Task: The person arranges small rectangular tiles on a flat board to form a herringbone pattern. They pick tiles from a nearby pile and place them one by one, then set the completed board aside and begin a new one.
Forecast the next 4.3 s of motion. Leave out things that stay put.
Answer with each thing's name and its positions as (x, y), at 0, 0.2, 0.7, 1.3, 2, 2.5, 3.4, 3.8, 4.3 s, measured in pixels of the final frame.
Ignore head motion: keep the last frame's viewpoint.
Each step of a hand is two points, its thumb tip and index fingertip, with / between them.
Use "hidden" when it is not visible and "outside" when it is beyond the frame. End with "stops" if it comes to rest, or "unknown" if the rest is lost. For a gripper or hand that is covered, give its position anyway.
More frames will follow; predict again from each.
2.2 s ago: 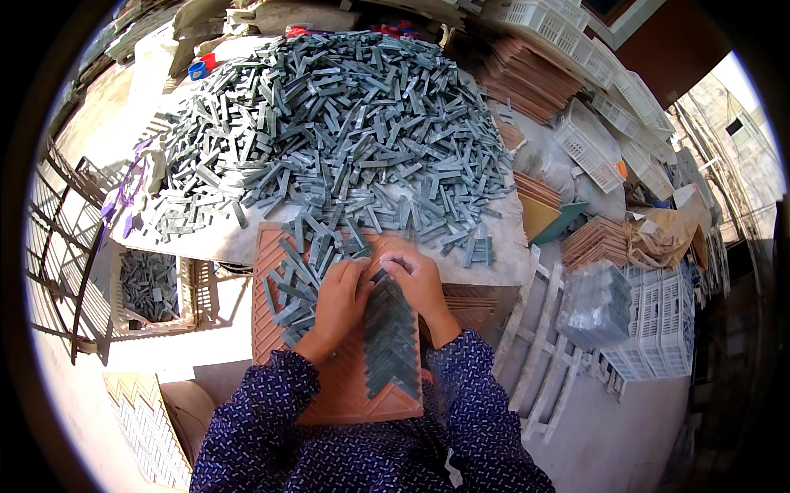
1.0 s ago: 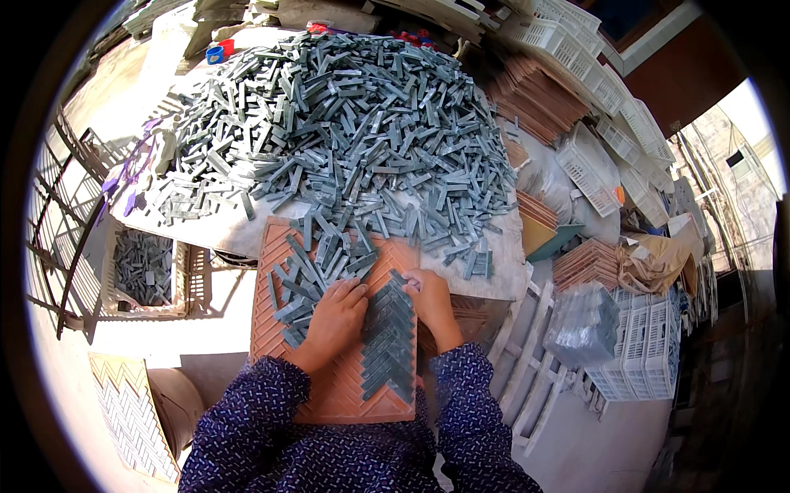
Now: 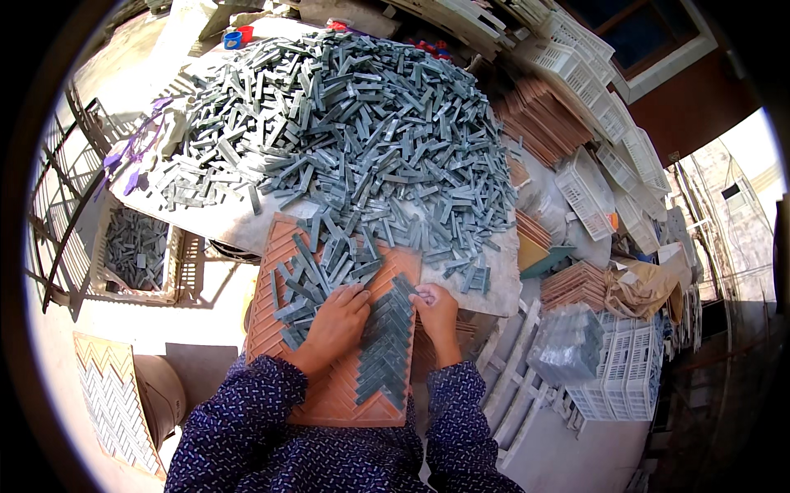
right hand: (413, 295)/(417, 289) (410, 292)/(415, 287) (388, 273)/(391, 262) (391, 290)/(385, 285) (371, 293)/(391, 281) (367, 301)/(378, 293) (399, 277)/(391, 270) (385, 274)/(386, 266) (383, 283)/(388, 269)

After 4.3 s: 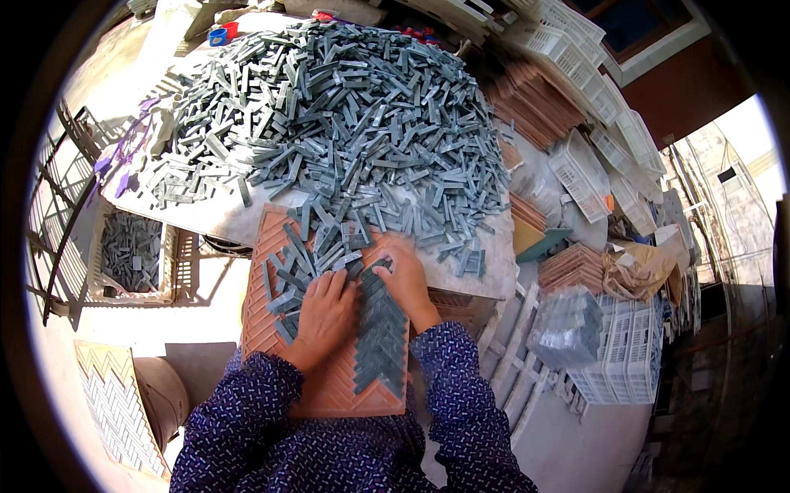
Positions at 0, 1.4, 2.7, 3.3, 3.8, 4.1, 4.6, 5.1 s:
left hand: (350, 302)/(353, 282) (350, 306)/(352, 284) (286, 343)/(286, 331) (274, 360)/(276, 351) (276, 360)/(278, 351) (275, 359)/(278, 351) (273, 363)/(276, 356) (283, 364)/(284, 354)
right hand: (377, 271)/(381, 256) (383, 255)/(382, 246) (355, 284)/(349, 274) (342, 374)/(338, 363) (333, 388)/(338, 369) (332, 388)/(330, 370) (341, 387)/(346, 372) (333, 380)/(343, 367)

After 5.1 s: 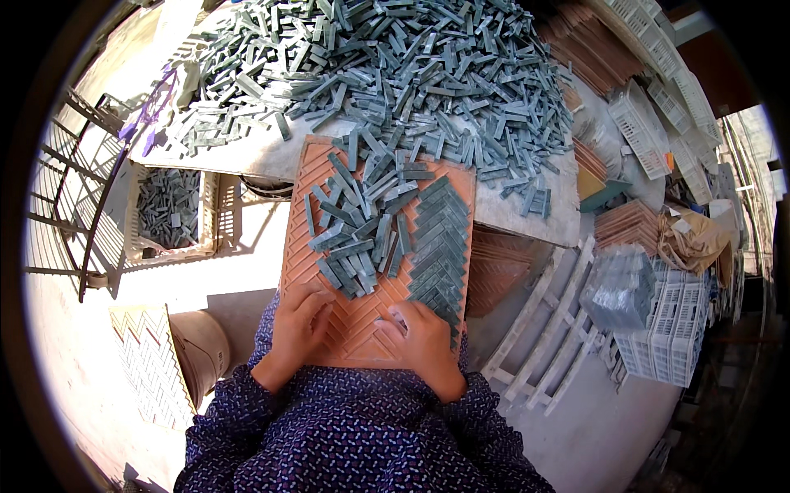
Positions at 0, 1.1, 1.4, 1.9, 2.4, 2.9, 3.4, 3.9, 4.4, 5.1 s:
grey-green rectangular tile: hidden (351, 280) (351, 282) (343, 306) (363, 321) (359, 328) stops
grey-green rectangular tile: hidden hidden hidden (340, 286) (340, 286) (350, 310) (353, 311) (365, 320) stops
grey-green rectangular tile: hidden (370, 264) (370, 264) (372, 279) (382, 306) hidden hidden hidden hidden hidden
grey-green rectangular tile: hidden hidden hidden hidden (398, 259) (398, 259) (398, 259) (398, 259) (400, 267) (393, 304)
left hand: (327, 307)/(329, 297) (336, 289)/(348, 274) (335, 290)/(346, 277) (338, 320)/(343, 298) (351, 337)/(354, 319) (335, 325)/(336, 310) (340, 330)/(340, 314) (354, 326)/(358, 314) (345, 312)/(351, 293) (340, 302)/(343, 285)
right hand: (381, 325)/(394, 312) (393, 314)/(386, 295) (391, 323)/(384, 304) (377, 291)/(381, 274) (404, 312)/(396, 301) (377, 312)/(370, 306) (372, 323)/(366, 316) (411, 302)/(410, 291) (396, 286)/(409, 265) (395, 314)/(394, 296)

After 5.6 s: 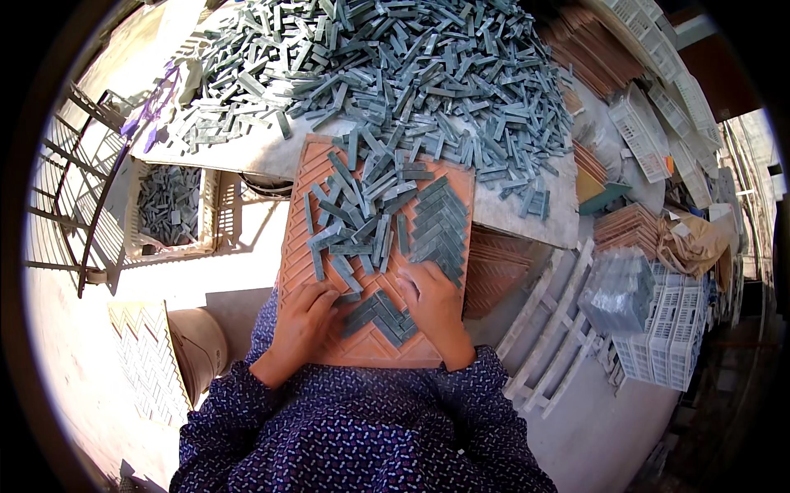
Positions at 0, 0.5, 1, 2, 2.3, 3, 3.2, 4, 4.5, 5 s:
grey-green rectangular tile: (348, 298) (347, 298) (348, 298) (343, 309) (357, 301) (365, 299) hidden hidden hidden hidden
grey-green rectangular tile: (347, 276) (347, 276) (347, 276) (351, 278) (393, 287) (386, 289) (386, 288) hidden hidden hidden
left hand: (333, 312)/(337, 291) (332, 312)/(333, 294) (332, 311)/(331, 293) (331, 324)/(328, 310) (343, 318)/(342, 304) (353, 311)/(354, 300) (350, 314)/(349, 303) (368, 272)/(376, 234) (372, 196)/(378, 174) (369, 266)/(375, 247)
right hand: (400, 283)/(401, 271) (419, 267)/(421, 262) (421, 264)/(421, 260) (364, 288)/(365, 279) (414, 288)/(413, 279) (398, 298)/(401, 295) (395, 295)/(399, 291) (376, 254)/(393, 223) (379, 186)/(385, 166) (380, 229)/(406, 205)

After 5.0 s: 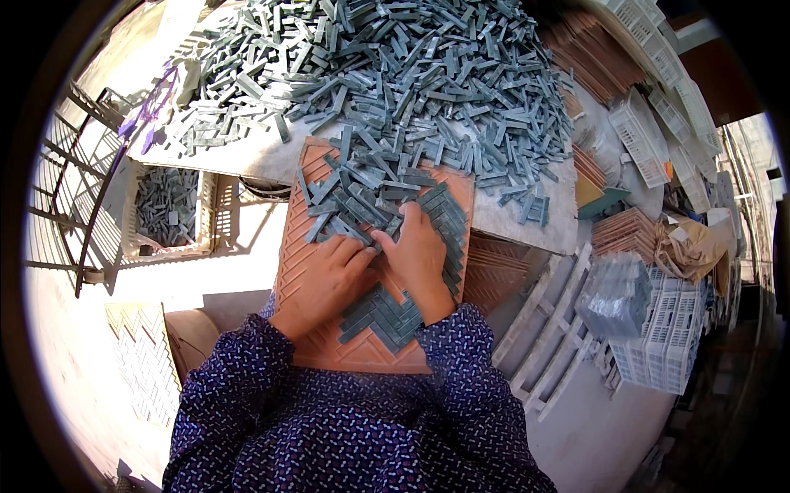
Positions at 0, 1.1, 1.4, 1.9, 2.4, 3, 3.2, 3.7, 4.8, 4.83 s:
grey-green rectangular tile: hidden (403, 235) (403, 235) (403, 235) (403, 235) (403, 235) (402, 237) (395, 272) (388, 266) (387, 266)
grey-green rectangular tile: hidden (334, 250) (334, 250) (334, 250) (334, 250) (334, 250) (334, 250) (342, 253) (356, 280) (356, 280)
left hand: (367, 272)/(373, 254) (346, 301)/(349, 280) (339, 307)/(346, 285) (340, 310)/(346, 292) (340, 311)/(346, 293) (350, 303)/(354, 290) (347, 305)/(352, 293) (332, 261)/(337, 246) (341, 298)/(343, 282) (343, 297)/(345, 282)
right hand: (378, 235)/(405, 211) (400, 280)/(399, 257) (388, 293)/(386, 276) (365, 291)/(358, 280) (407, 262)/(407, 253) (403, 259)/(413, 239) (400, 257)/(410, 237) (402, 288)/(407, 271) (395, 272)/(405, 267) (395, 271)/(405, 267)

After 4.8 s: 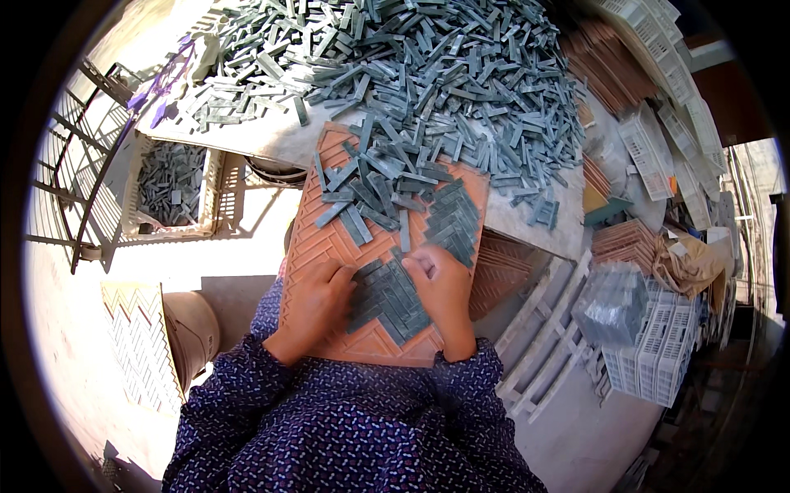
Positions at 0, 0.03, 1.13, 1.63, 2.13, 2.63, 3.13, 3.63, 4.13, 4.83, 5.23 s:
grey-green rectangular tile: hidden hidden (364, 232) (358, 266) (367, 257) (382, 247) hidden hidden hidden hidden hidden
left hand: (349, 287)/(353, 271) (351, 286)/(354, 271) (362, 219)/(362, 203) (346, 276)/(346, 260) (352, 274)/(354, 261) (365, 266)/(369, 254) (358, 247)/(366, 228) (350, 254)/(348, 238) (359, 247)/(361, 226) (365, 193)/(365, 178) (359, 258)/(367, 243)
right hand: (405, 264)/(416, 260) (406, 263)/(415, 260) (406, 261)/(410, 244) (410, 249)/(412, 239) (407, 260)/(410, 249) (398, 233)/(402, 220) (415, 253)/(418, 238) (411, 246)/(416, 238) (402, 209)/(409, 200) (395, 222)/(395, 219) (401, 223)/(401, 217)

